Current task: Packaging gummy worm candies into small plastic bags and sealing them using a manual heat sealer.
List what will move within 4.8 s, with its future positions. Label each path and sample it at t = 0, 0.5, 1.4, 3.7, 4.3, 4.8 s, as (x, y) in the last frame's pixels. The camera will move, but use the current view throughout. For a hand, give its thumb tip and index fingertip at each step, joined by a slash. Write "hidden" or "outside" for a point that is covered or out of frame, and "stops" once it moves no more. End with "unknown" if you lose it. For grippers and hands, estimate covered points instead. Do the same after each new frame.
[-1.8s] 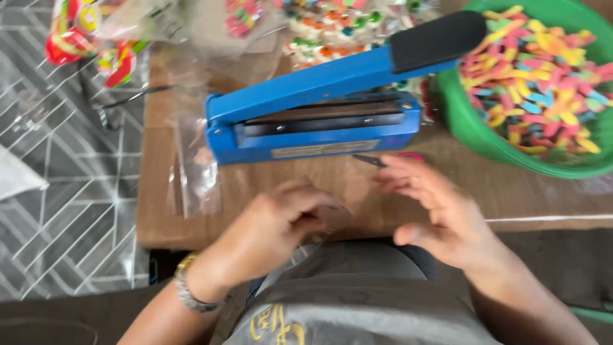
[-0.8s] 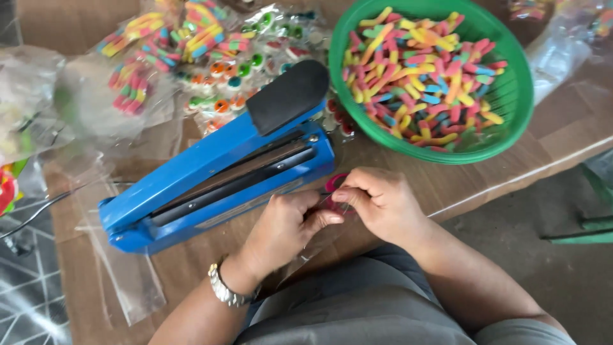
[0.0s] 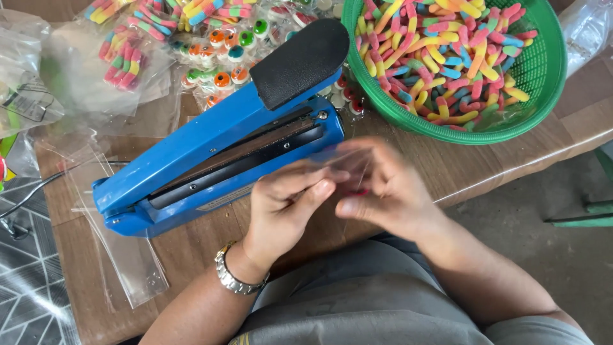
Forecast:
clear plastic bag: (340, 172) (375, 166) (343, 187) (330, 206) (317, 210) (322, 217)
small bunch of gummy worms: hidden hidden hidden hidden (473, 0) (396, 129)
left hand: (336, 181)/(344, 174) (319, 176)/(312, 156) (349, 193)/(359, 195) (330, 185)/(335, 183) (325, 175)/(337, 165) (331, 183)/(331, 203)
right hand: (328, 210)/(332, 145) (422, 153)/(427, 156) (356, 174)/(362, 180) (464, 4)/outside (481, 8)/outside (412, 125)/(395, 115)

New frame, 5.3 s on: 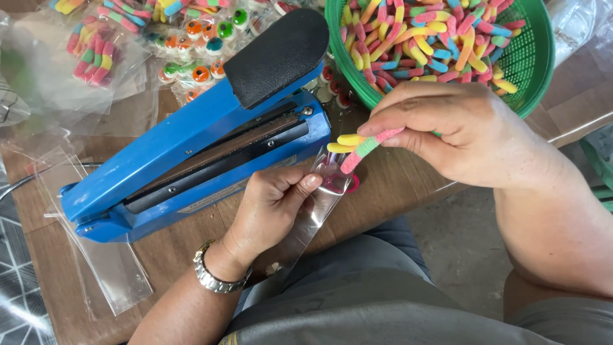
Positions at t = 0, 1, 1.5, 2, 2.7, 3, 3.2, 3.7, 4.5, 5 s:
clear plastic bag: (306, 218) (307, 213) (306, 213) (302, 216) (306, 209) (306, 210) (312, 203) (312, 203) (304, 197) (301, 194)
small bunch of gummy worms: (364, 146) (364, 137) (351, 142) (349, 155) (347, 145) (342, 153) (331, 165) (320, 166) (309, 175) (302, 183)
left hand: (318, 180)/(330, 178) (318, 178)/(307, 197) (316, 175)/(313, 191) (315, 177)/(316, 191) (316, 179)/(323, 159) (318, 179)/(325, 151) (321, 180)/(330, 158) (321, 177)/(321, 156) (314, 170)/(301, 160) (299, 171)/(289, 173)
right hand: (379, 139)/(359, 132) (377, 133)/(362, 122) (364, 140)/(354, 128) (370, 151)/(353, 146) (348, 145)/(340, 138) (340, 151)/(333, 146) (329, 149)/(324, 146) (317, 149)/(316, 132) (308, 159)/(309, 154) (297, 192)/(299, 159)

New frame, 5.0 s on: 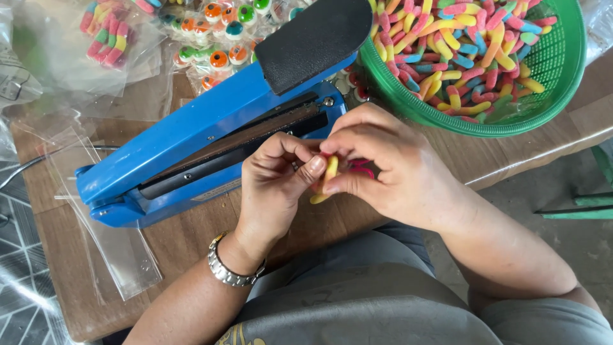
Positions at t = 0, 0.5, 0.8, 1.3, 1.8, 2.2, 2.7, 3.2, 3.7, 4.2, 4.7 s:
clear plastic bag: (324, 187) (319, 191) (345, 188) (353, 118) (307, 136) (283, 144) (293, 154) (298, 157) (295, 136) (288, 142) (312, 154)
small bunch of gummy worms: (326, 175) (325, 201) (337, 204) (351, 166) (338, 170) (339, 176) (342, 160) (346, 155) (339, 165) (334, 170) (340, 173)
left hand: (323, 163)/(312, 165) (323, 190)/(315, 155) (363, 230)/(364, 175) (353, 197)/(349, 159) (355, 189)/(348, 166) (351, 178)/(349, 170) (337, 158)/(330, 151) (346, 164)/(337, 148) (322, 156)/(322, 146) (315, 152)/(311, 146) (322, 153)/(319, 151)
right hand: (321, 185)/(324, 150) (329, 182)/(331, 174) (371, 194)/(379, 194) (367, 205)/(368, 156) (344, 195)/(350, 182) (344, 198)/(350, 190) (374, 165)/(375, 166) (367, 156)/(377, 155) (370, 160)/(372, 164) (346, 202)/(354, 164) (355, 186)/(362, 162)

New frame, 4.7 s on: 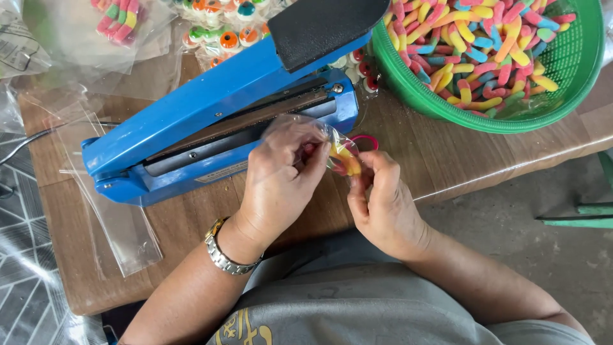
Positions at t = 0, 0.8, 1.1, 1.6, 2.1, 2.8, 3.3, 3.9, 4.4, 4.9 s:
clear plastic bag: (316, 139) (314, 177) (320, 180) (331, 166) (378, 138) (350, 159) (324, 178) (277, 126) (253, 129) (250, 202)
small bunch of gummy worms: (343, 159) (357, 173) (363, 179) (343, 200) (351, 203) (320, 176) (315, 186) (308, 171) (298, 165) (292, 190)
left hand: (326, 137)/(324, 134) (347, 191)/(332, 179) (339, 174)/(329, 177) (333, 180)/(317, 173) (356, 245)/(334, 172) (327, 194)/(312, 182) (307, 198)/(294, 186) (316, 200)/(303, 194) (314, 196)/(291, 180) (312, 203)/(306, 195)
right hand: (357, 175)/(366, 150) (388, 151)/(383, 154) (392, 164)/(382, 160) (363, 189)/(348, 142) (347, 167)/(352, 158) (339, 155)/(344, 148) (320, 173)/(324, 175) (302, 182)/(299, 146) (321, 189)/(325, 187) (328, 192)/(328, 192)

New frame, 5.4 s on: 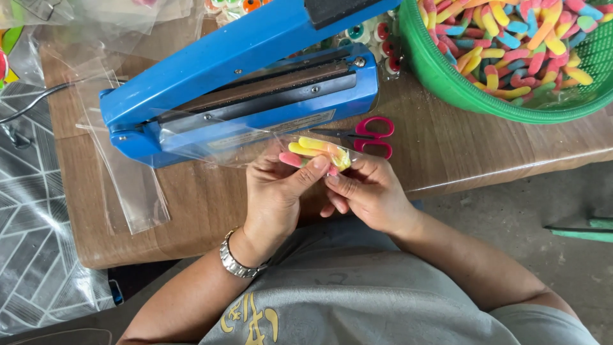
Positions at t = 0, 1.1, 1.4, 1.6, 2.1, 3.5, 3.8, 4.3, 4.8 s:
clear plastic bag: (263, 144) (263, 143) (265, 150) (255, 142) (315, 124) (380, 123) (353, 138) (348, 114) (331, 126)
small bunch of gummy worms: (314, 155) (316, 152) (316, 158) (311, 158) (330, 166) (341, 171) (336, 175) (340, 170) (329, 175)
left hand: (331, 154)/(317, 150) (315, 157)/(302, 157) (320, 163)/(302, 167) (313, 156)/(301, 148) (344, 172)/(323, 151) (343, 202)/(332, 190) (348, 200)/(320, 196) (350, 196)/(336, 158) (341, 197)/(335, 193)
right hand: (324, 174)/(323, 183) (337, 164)/(327, 170) (335, 170)/(343, 185) (325, 174)/(336, 190) (342, 159)/(342, 140) (345, 140)/(347, 137) (336, 156)/(342, 147) (325, 139)/(326, 134) (327, 115)/(327, 112)

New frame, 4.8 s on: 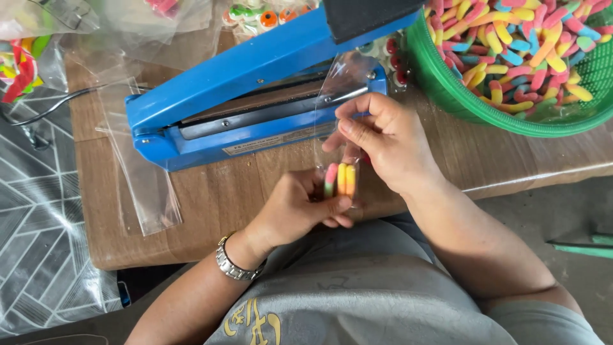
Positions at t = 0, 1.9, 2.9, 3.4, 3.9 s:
clear plastic bag: (343, 134) (294, 113) (299, 118) stops
small bunch of gummy worms: (340, 181) (299, 125) (302, 135) stops
blue heat sealer with lever arm: (263, 83) (258, 107) stops
left hand: (351, 203)/(345, 199) (313, 140)/(311, 156) (319, 186)/(335, 151) (317, 183)/(335, 150) (311, 173)/(325, 170)
right hand: (339, 124)/(339, 121) (325, 6)/(339, 5) (327, 13)/(346, 40) stops

